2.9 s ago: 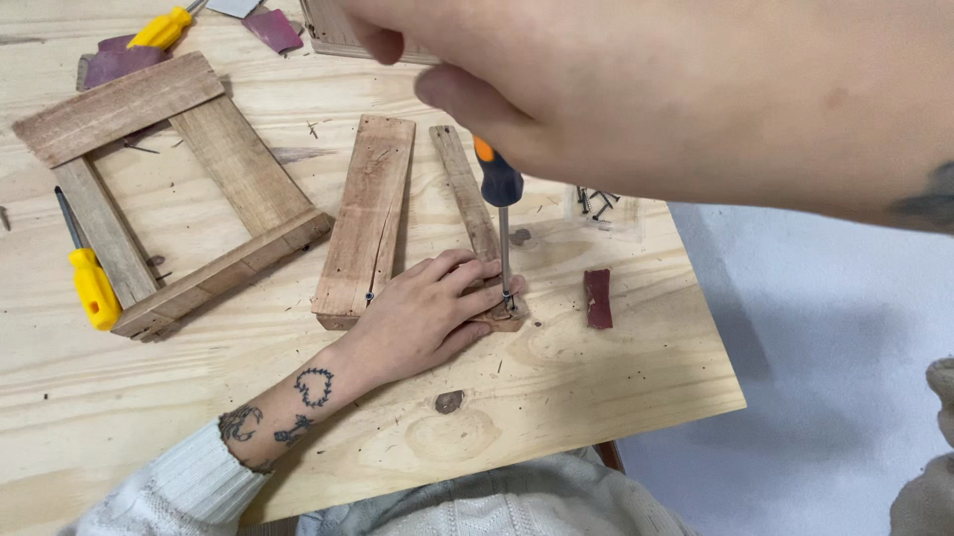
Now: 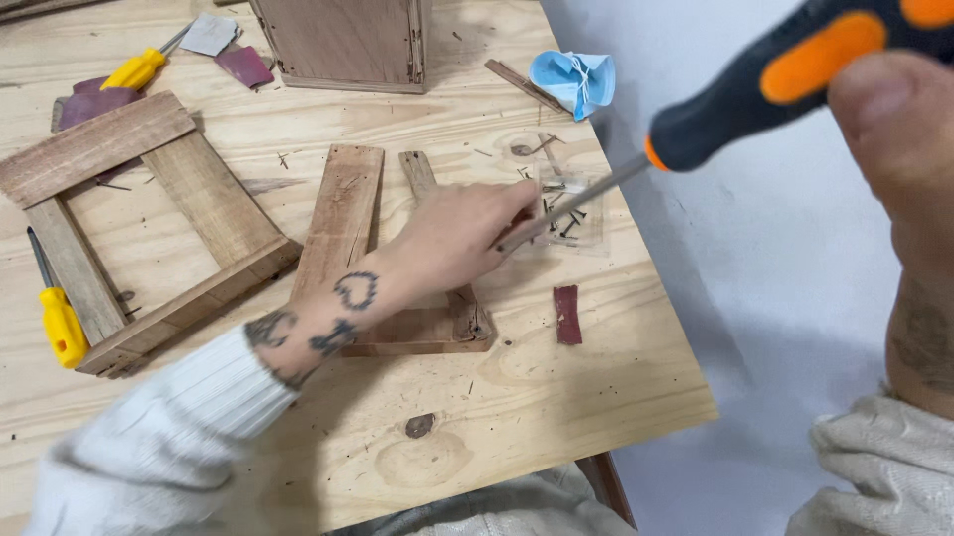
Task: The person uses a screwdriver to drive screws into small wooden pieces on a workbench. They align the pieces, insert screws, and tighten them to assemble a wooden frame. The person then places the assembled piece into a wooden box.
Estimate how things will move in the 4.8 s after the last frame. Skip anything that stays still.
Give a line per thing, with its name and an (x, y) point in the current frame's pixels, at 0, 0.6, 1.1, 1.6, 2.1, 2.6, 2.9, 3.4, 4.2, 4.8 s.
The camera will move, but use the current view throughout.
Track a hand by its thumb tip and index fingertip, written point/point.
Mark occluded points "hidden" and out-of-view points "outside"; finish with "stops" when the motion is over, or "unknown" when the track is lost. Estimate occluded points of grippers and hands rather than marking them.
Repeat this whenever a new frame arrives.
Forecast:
black and orange screwdriver: (701, 131) (772, 302) (769, 322) (746, 293) (497, 227) (375, 203) (366, 205) (284, 222) (244, 240) (219, 266)
narrow wooden slat: (429, 197) (440, 229) hidden hidden hidden hidden hidden hidden hidden hidden
wooden plank and block screwed together: (337, 256) (337, 256) (337, 256) (337, 256) (304, 293) (318, 288) (312, 292) (310, 290) (312, 290) (319, 291)
left hand: (508, 235)/(519, 220) (444, 293)/(472, 275) outside outside (340, 347)/(340, 285) (365, 347)/(362, 288) (367, 347)/(363, 290) (375, 353)/(374, 284) (378, 352)/(377, 286) (379, 354)/(386, 287)
right hand: (858, 66)/(880, 164) (823, 298)/(888, 272) (844, 356)/(937, 371) (820, 326)/(902, 324) (576, 213)/(655, 130) (387, 162)/(430, 64) (374, 156)/(406, 63) (274, 183)/(270, 72) (221, 206)/(197, 115) (153, 199)/(224, 156)

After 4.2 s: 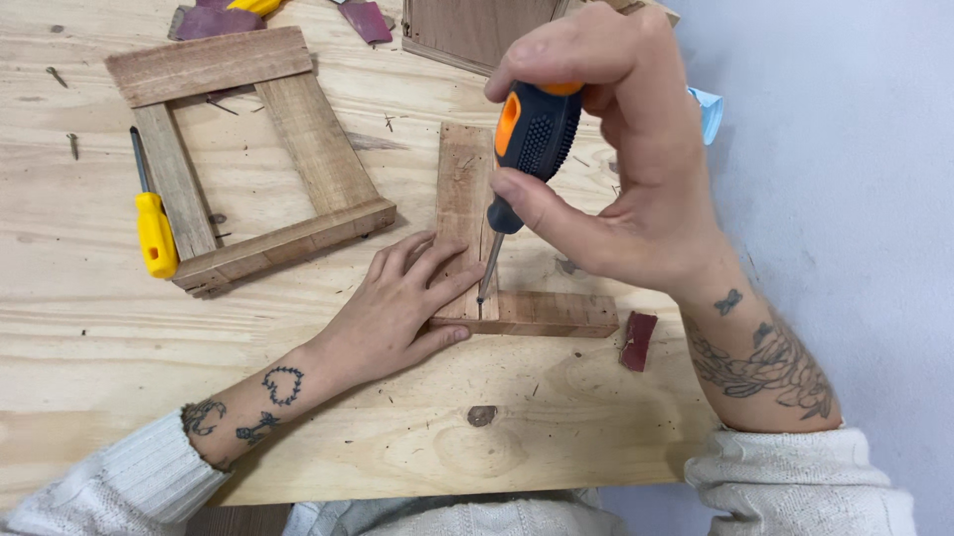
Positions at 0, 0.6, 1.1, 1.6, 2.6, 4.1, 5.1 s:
black and orange screwdriver: (511, 201) (528, 223) (537, 172) (619, 182) (714, 286) (659, 412) (624, 404)
wooden plank and block screwed together: (470, 259) (470, 260) (471, 256) (480, 246) (515, 267) (492, 204) (500, 216)
left hand: (470, 332)/(483, 268) (469, 334)/(490, 271) (471, 334)/(478, 253) (456, 296)/(455, 230) (474, 345)/(504, 274) (478, 259)/(461, 223) (510, 278)/(516, 189)
right hand: (494, 162)/(532, 71) (538, 146)/(550, 117) (549, 21)/(560, 47) (722, 8)/(719, 41) (851, 232)/(822, 241) (689, 463)/(665, 424) (650, 457)/(624, 402)

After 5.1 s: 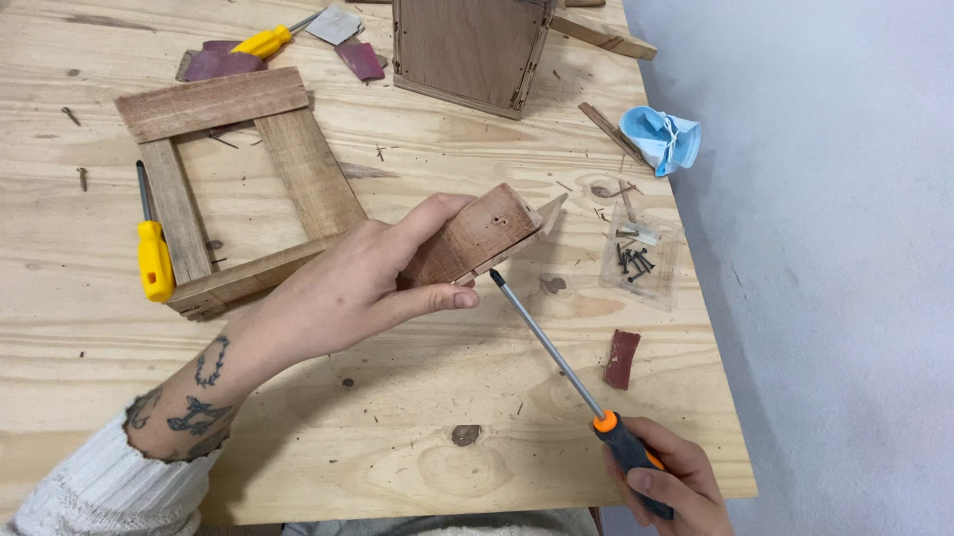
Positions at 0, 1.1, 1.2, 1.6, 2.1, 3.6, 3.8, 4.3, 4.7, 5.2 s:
black and orange screwdriver: (607, 424) (608, 430) (608, 430) (607, 451) (602, 442) (646, 440) (648, 442) (650, 475) (666, 463) (645, 442)
wooden plank and block screwed together: (474, 241) (468, 252) (468, 255) (480, 272) (479, 263) (464, 272) (462, 280) (511, 381) (415, 312) (477, 264)
left hand: (475, 298)/(482, 216) (472, 311)/(483, 246) (470, 308)/(489, 247) (467, 323)/(506, 286) (473, 318)/(493, 300) (477, 336)/(463, 271) (467, 349)/(479, 241) (502, 459)/(583, 364) (452, 364)/(505, 232) (484, 348)/(547, 204)
right hand: (632, 478)/(607, 422) (629, 486)/(617, 425) (623, 483)/(618, 422) (647, 482)/(583, 439) (620, 484)/(567, 448) (647, 479)/(631, 417) (651, 485)/(633, 419) (643, 515)/(618, 446) (662, 499)/(639, 439) (667, 492)/(625, 426)

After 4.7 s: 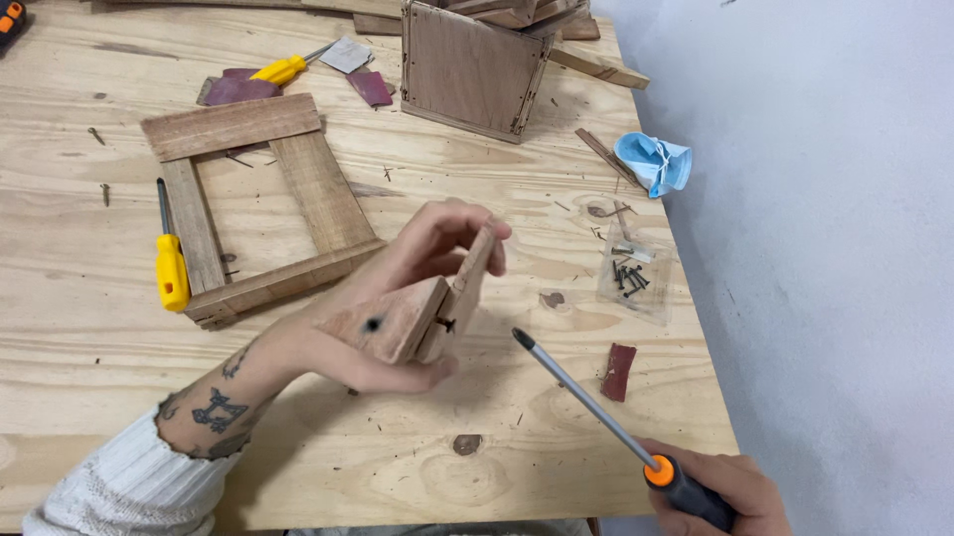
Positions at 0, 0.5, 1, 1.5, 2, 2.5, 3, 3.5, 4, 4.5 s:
black and orange screwdriver: (657, 471) (637, 450) (635, 461) (637, 476) (653, 463) (733, 431) (649, 453) (632, 448) (641, 438) (650, 472)
wooden plank and block screwed together: (422, 316) (477, 274) (492, 288) (485, 329) (484, 331) (505, 301) (462, 284) (469, 267) (484, 270) (501, 278)
left hand: (455, 363)/(503, 245) (483, 352)/(541, 221) (480, 356)/(557, 230) (486, 389)/(571, 260) (498, 385)/(575, 240) (504, 348)/(563, 207) (469, 304)/(456, 274) (473, 296)/(435, 247) (480, 293)/(447, 264) (491, 305)/(463, 269)
right hand: (654, 506)/(632, 447) (658, 497)/(618, 434) (663, 505)/(606, 446) (663, 518)/(604, 466) (653, 493)/(634, 441) (729, 428)/(738, 398) (691, 519)/(629, 457) (644, 500)/(602, 473) (650, 496)/(626, 466) (642, 525)/(599, 499)

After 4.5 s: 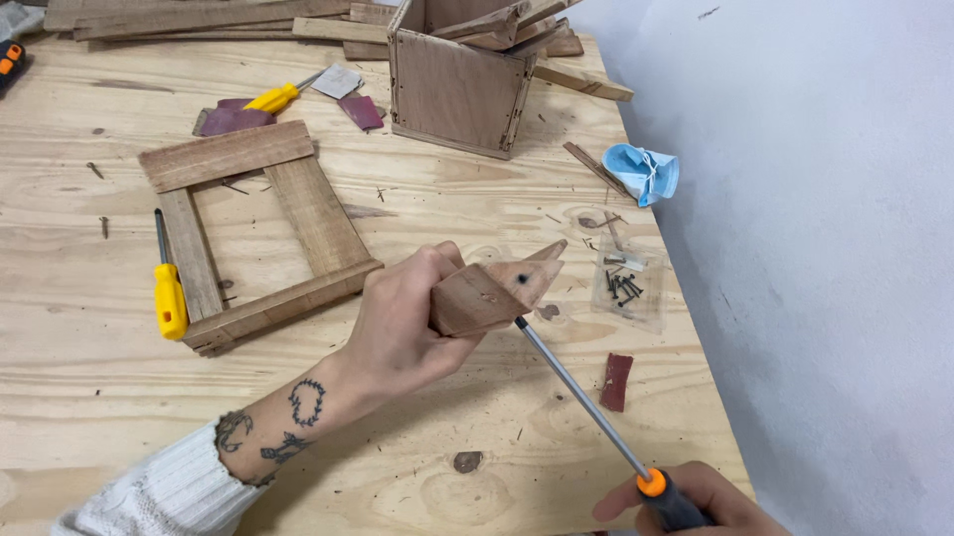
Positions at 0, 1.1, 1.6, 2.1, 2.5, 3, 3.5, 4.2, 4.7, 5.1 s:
black and orange screwdriver: (650, 481) (623, 394) (624, 415) (579, 380) (662, 449) (617, 452) (611, 452) (607, 448) (620, 444) (617, 448)
wooden plank and block screwed together: (492, 293) (411, 340) (420, 370) (442, 448) (391, 408) (398, 420) stops
left hand: (483, 321)/(454, 286) (473, 314)/(455, 276) (476, 344)/(461, 303) (520, 421)/(554, 339) (435, 376)/(420, 332) (447, 389)/(433, 348) (453, 392)/(433, 355) stops
right hand: (644, 535)/(601, 510) (657, 427)/(608, 405) (633, 453)/(602, 432) (639, 377)/(582, 356) (695, 481)/(649, 440) (644, 473)/(599, 452) (638, 471)/(594, 451) (630, 466)/(587, 448) (642, 482)/(624, 415) (656, 482)/(604, 446)

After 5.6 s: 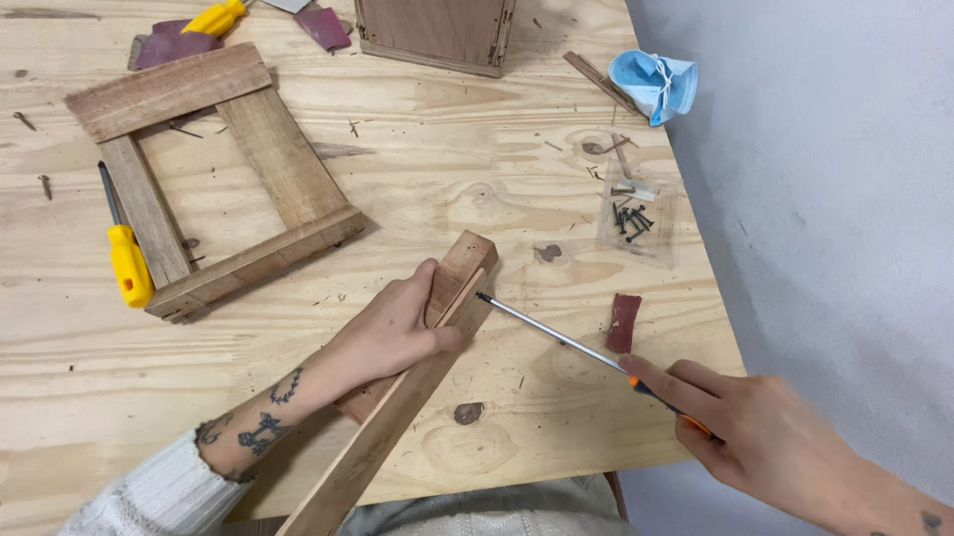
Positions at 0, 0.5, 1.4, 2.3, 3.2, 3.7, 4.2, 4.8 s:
black and orange screwdriver: (632, 383) (627, 393) (628, 367) (614, 306) (608, 395) (603, 403) (615, 403) (642, 411)
wooden plank and block screwed together: (405, 375) (391, 379) (389, 368) (471, 431) (376, 366) (382, 370) (386, 372) (403, 391)
left hand: (464, 339)/(441, 308) (451, 337)/(434, 298) (452, 327)/(433, 275) (548, 416)/(589, 342) (435, 335)/(416, 289) (447, 339)/(424, 293) (451, 341)/(430, 301) (472, 357)/(452, 310)
right hand: (689, 416)/(623, 357) (687, 432)/(623, 380) (660, 409)/(614, 358) (637, 321)/(660, 294) (620, 421)/(631, 435) (613, 425)/(633, 447) (669, 431)/(604, 426) (661, 456)/(638, 439)

